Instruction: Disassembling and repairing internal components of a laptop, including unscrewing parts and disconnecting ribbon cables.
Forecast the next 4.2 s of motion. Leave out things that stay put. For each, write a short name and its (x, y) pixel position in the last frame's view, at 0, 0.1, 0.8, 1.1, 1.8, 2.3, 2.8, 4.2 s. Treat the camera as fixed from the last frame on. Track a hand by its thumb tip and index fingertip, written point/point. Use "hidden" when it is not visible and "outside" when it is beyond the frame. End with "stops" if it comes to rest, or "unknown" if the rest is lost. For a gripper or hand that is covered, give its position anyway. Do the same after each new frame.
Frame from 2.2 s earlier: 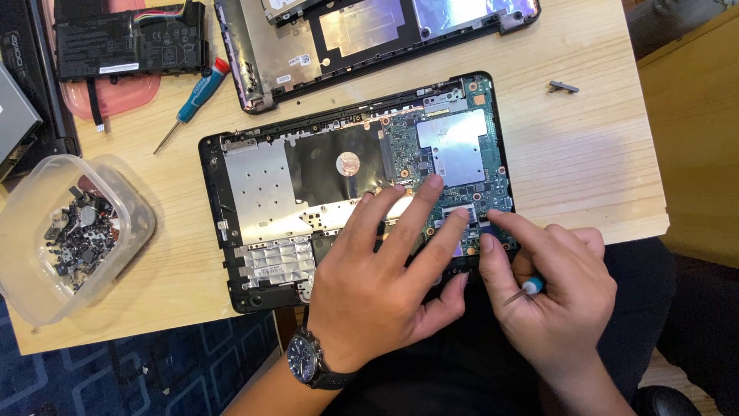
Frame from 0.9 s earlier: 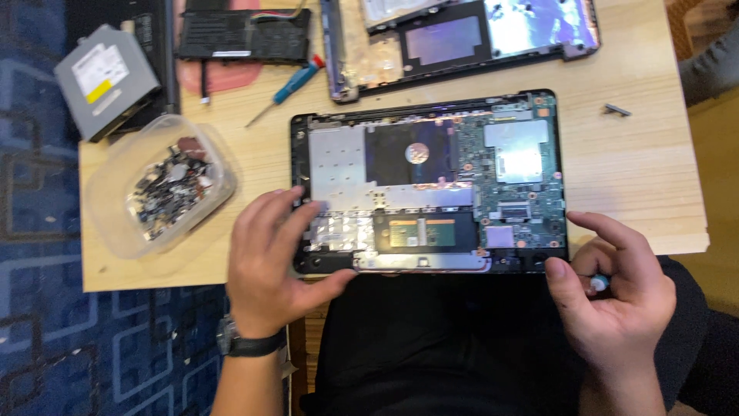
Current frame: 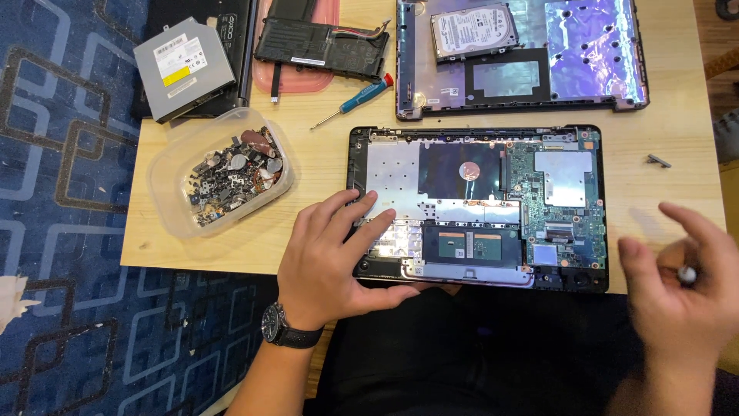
teal screwdriver with red cap: (686, 275) (679, 260) (650, 265) (651, 265) (650, 265) (653, 266) (652, 265) (643, 259)
2.5-inch hard drive: (473, 31) (473, 31) (473, 31) (473, 31) (483, 22) outside (473, 12) (484, 37)
left hand: (420, 289)/(392, 216) (411, 281)/(392, 217) (446, 111)/(423, 112) (444, 107)/(424, 105) (458, 64)/(450, 9) outside (460, 10)/outside (369, 234)/(360, 200)
right hand: (628, 234)/(666, 208) (634, 215)/(665, 202) (632, 214)/(647, 211) (632, 214)/(646, 213) (633, 214)/(644, 215) (640, 215)/(643, 216) (640, 216)/(639, 218) (628, 215)/(629, 221)

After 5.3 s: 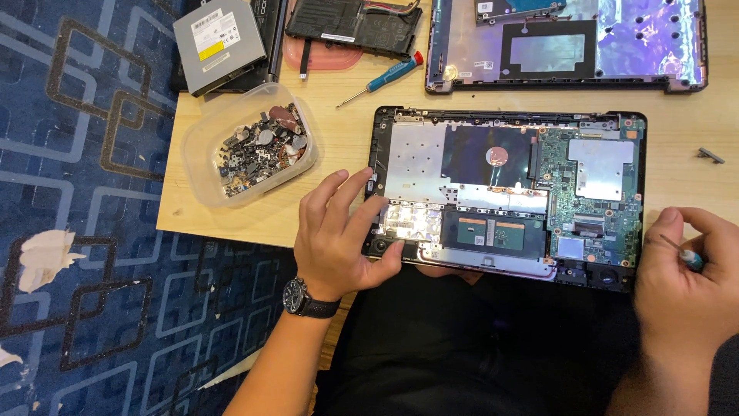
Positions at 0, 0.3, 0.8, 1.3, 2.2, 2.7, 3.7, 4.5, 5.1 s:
teal screwdriver with red cap: (689, 258) (688, 257) (685, 255) (684, 256) (684, 256) (685, 256) (688, 257) (692, 257) outside
left hand: (401, 238)/(385, 200) (401, 233)/(383, 207) (403, 240)/(384, 208) (433, 269)/(418, 243) (470, 270)/(460, 268) (516, 279)/(507, 276) (559, 276)/(553, 278) (530, 290)/(551, 272) (389, 225)/(370, 170)
right hand: (674, 211)/(671, 222) (673, 212)/(671, 220) (672, 211)/(672, 217) (669, 211)/(668, 217) (671, 210)/(669, 219) (673, 209)/(672, 221) (677, 210)/(675, 219) (679, 209)/(680, 216) (719, 209)/(715, 195)

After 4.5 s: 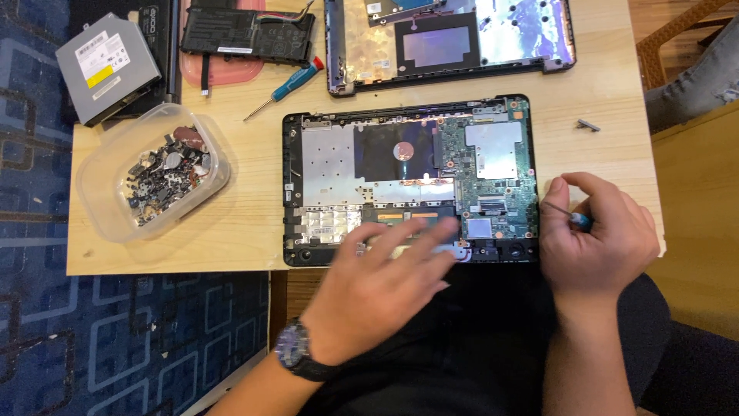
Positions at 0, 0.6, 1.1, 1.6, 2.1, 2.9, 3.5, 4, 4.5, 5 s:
teal screwdriver with red cap: (578, 220) (616, 197) (603, 148) (601, 151) (643, 149) (668, 121) (664, 116) (660, 115) (630, 63) (545, 24)
tiny black screw: (375, 96) (375, 96) (375, 96) (375, 96) (375, 96) (375, 96) (377, 76) (380, 51) (401, 102) (403, 95)
left hand: (441, 274)/(452, 254) (297, 233)/(273, 180) (286, 224)/(264, 180) (289, 221)/(265, 178) (291, 224)/(267, 177) (342, 108)/(336, 105) (360, 83)/(359, 94) (374, 57)/(370, 56) (398, 106)/(392, 97) (399, 99)/(396, 87)
right hand: (562, 178)/(564, 184) (594, 173)/(589, 160) (580, 129)/(586, 125) (571, 131)/(582, 132) (619, 119)/(617, 107) (654, 130)/(672, 113) (653, 131)/(669, 113) (649, 129)/(667, 113) (631, 65)/(635, 52) (511, 2)/(549, 10)

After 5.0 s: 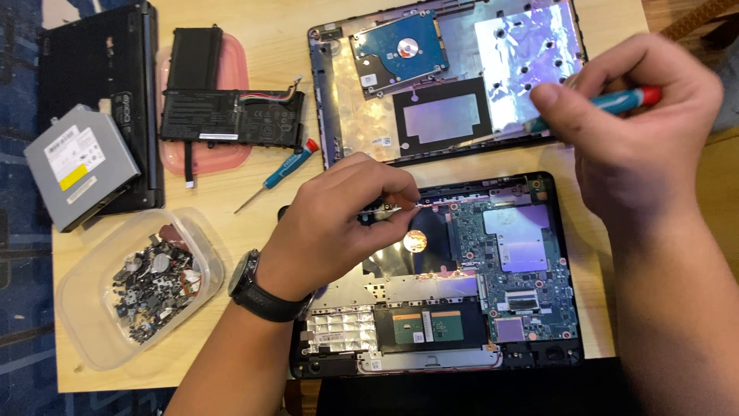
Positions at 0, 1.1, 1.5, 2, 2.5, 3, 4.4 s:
teal screwdriver with red cap: (577, 112) (519, 171) (518, 176) (515, 159) (506, 159) (640, 270) outside
tiny black screw: (417, 206) (424, 226) (428, 222) (420, 209) (399, 206) hidden hidden
left hand: (412, 208)/(409, 203) (421, 227)/(421, 213) (427, 228)/(419, 213) (425, 219)/(391, 191) (404, 207)/(383, 217) (463, 343)/(482, 323) outside
right hand: (533, 87)/(581, 97) (467, 168)/(510, 171) (466, 169)/(513, 170) (469, 153)/(512, 135) (486, 173)/(508, 117) (593, 284)/(670, 245) outside/(551, 408)

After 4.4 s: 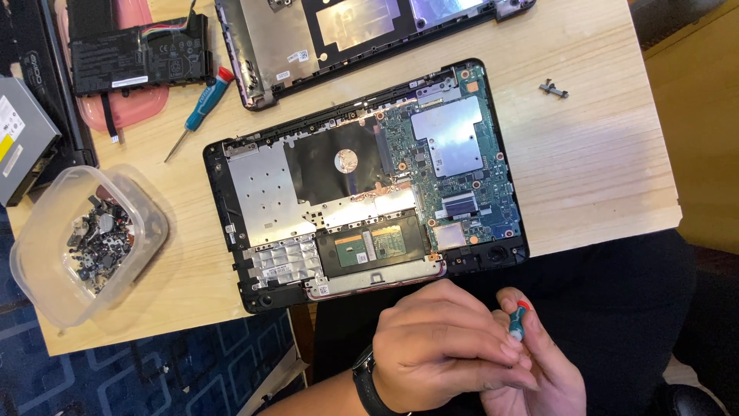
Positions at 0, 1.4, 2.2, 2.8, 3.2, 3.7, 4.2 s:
teal screwdriver with red cap: (517, 321) (685, 111) (623, 147) (600, 148) (544, 145) (515, 149) (506, 153)
tiny black screw: hidden (602, 123) (485, 153) (478, 150) (467, 142) (463, 148) (460, 155)
left hand: (526, 379)/(513, 351) (252, 297)/(226, 257) (249, 291)/(228, 251) (247, 289)/(228, 250) (249, 290)/(229, 252) (242, 292)/(228, 255) (243, 293)/(215, 256)
right hand: (528, 315)/(514, 309) (734, 94)/(727, 78) (591, 124)/(669, 94) (570, 122)/(649, 97) (497, 160)/(513, 128) (457, 176)/(575, 165) (503, 154)/(473, 104)

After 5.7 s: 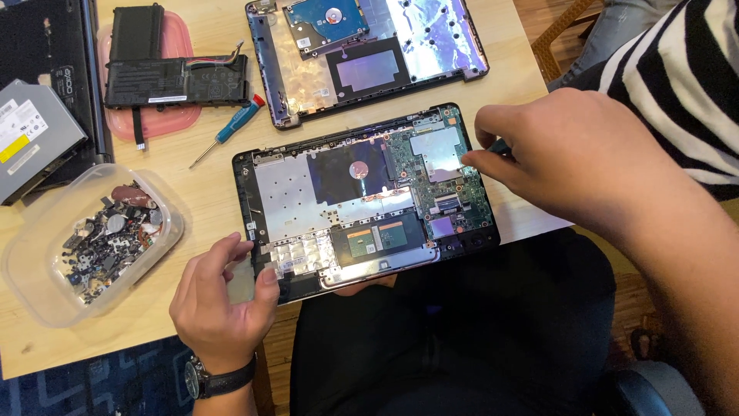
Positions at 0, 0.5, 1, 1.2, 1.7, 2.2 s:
teal screwdriver with red cap: (498, 148) (491, 145) (489, 145) (487, 147) (586, 108) (566, 169)
right hand: (471, 161)/(509, 148) (465, 155)/(482, 154) (459, 151)/(481, 142) (471, 161)/(479, 157) (529, 112)/(547, 112) (555, 154)/(579, 154)

